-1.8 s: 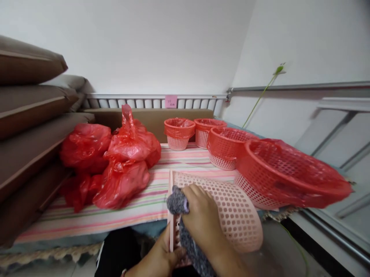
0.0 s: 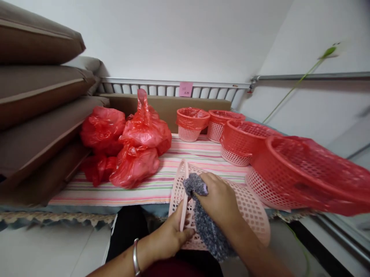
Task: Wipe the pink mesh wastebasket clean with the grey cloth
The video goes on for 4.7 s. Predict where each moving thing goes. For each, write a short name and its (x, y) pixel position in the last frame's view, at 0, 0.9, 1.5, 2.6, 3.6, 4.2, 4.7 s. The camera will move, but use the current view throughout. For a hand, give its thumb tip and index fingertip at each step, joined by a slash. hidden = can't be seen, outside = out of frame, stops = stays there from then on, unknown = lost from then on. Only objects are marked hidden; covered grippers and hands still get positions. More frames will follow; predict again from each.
pink mesh wastebasket: (219, 211) (228, 218) (225, 219) (224, 222) (202, 207) (203, 200) (197, 200)
grey cloth: (203, 215) (203, 213) (202, 209) (205, 211) (223, 194) (176, 194) (225, 202)
left hand: (200, 230)/(192, 192) (202, 221)/(194, 188) (203, 212)/(193, 178) (195, 224)/(188, 188) (177, 193)/(172, 184) (176, 201)/(176, 194) (180, 197)/(172, 188)
right hand: (201, 186)/(201, 185) (202, 180)/(200, 179) (200, 175)/(198, 173) (198, 173)/(197, 172) (226, 180)/(230, 176) (179, 200)/(176, 183) (240, 195)/(237, 181)

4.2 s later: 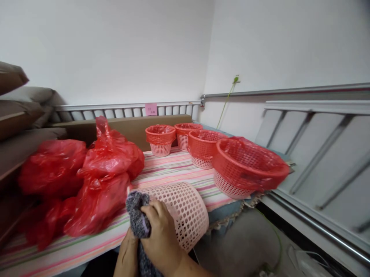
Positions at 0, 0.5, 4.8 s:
grey cloth: (139, 223) (192, 212) (189, 204)
right hand: (143, 229)/(138, 211) (202, 200)/(198, 188) (195, 190)/(192, 183)

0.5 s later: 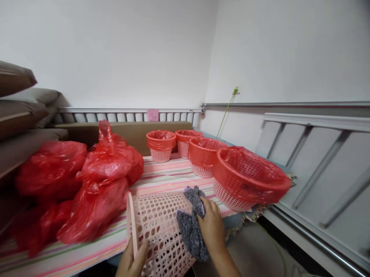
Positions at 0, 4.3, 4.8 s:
grey cloth: (192, 223) (189, 214) (149, 239)
right hand: (203, 211)/(199, 197) (195, 200)/(192, 192) (161, 228)/(149, 216)

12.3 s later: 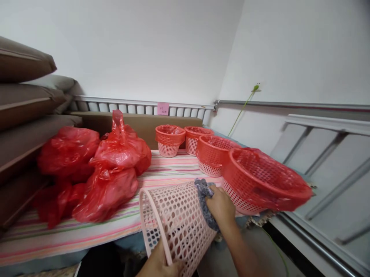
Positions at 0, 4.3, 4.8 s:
left hand: (187, 260)/(182, 225) outside/(195, 250) (186, 250)/(184, 228)
right hand: (210, 197)/(207, 189) (216, 197)/(215, 186) (211, 193)/(210, 186)

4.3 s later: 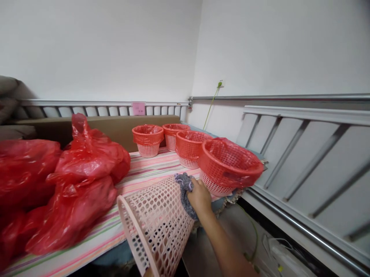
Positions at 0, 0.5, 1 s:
left hand: outside/(175, 246) (162, 251)/(162, 228) (162, 253)/(162, 231)
right hand: (192, 189)/(190, 180) (187, 187)/(186, 181) (185, 183)/(182, 175)

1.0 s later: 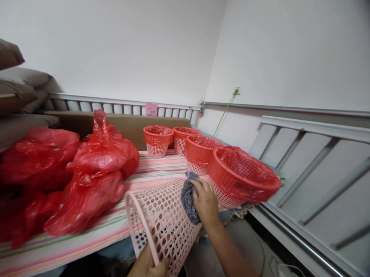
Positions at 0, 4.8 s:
pink mesh wastebasket: (166, 223) (155, 225)
grey cloth: (189, 198) (182, 197)
left hand: (170, 255)/(169, 232) (172, 270)/(175, 251)
right hand: (195, 188)/(193, 179) (183, 196)/(181, 184)

